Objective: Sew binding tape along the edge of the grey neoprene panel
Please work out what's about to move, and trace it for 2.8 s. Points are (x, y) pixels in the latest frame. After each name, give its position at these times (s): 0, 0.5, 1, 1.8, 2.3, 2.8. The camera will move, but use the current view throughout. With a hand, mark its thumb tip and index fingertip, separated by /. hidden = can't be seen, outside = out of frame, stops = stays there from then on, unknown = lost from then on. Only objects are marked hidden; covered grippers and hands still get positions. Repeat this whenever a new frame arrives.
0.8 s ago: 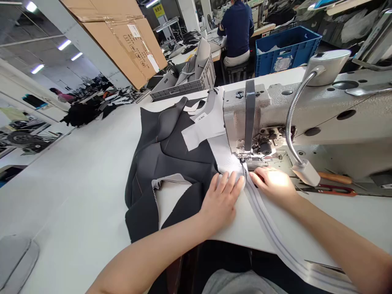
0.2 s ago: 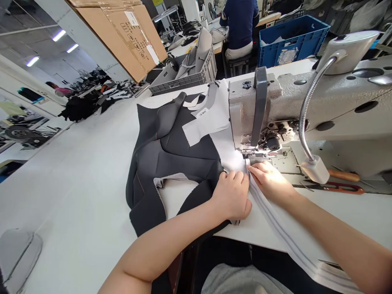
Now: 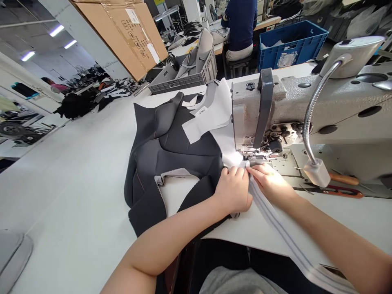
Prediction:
dark grey neoprene panel: (178, 151) (179, 149) (175, 161) (174, 149) stops
light grey striped binding tape: (282, 229) (261, 234) (273, 238) (285, 219) (283, 215) (298, 215)
left hand: (248, 190)/(246, 174) (221, 190)/(237, 178) (240, 213)/(244, 184) (236, 175)/(241, 166) stops
right hand: (253, 173)/(244, 169) (265, 239)/(280, 253) (252, 178)/(247, 173) (255, 174)/(246, 167) (257, 174)/(249, 164) (330, 209)/(315, 190)

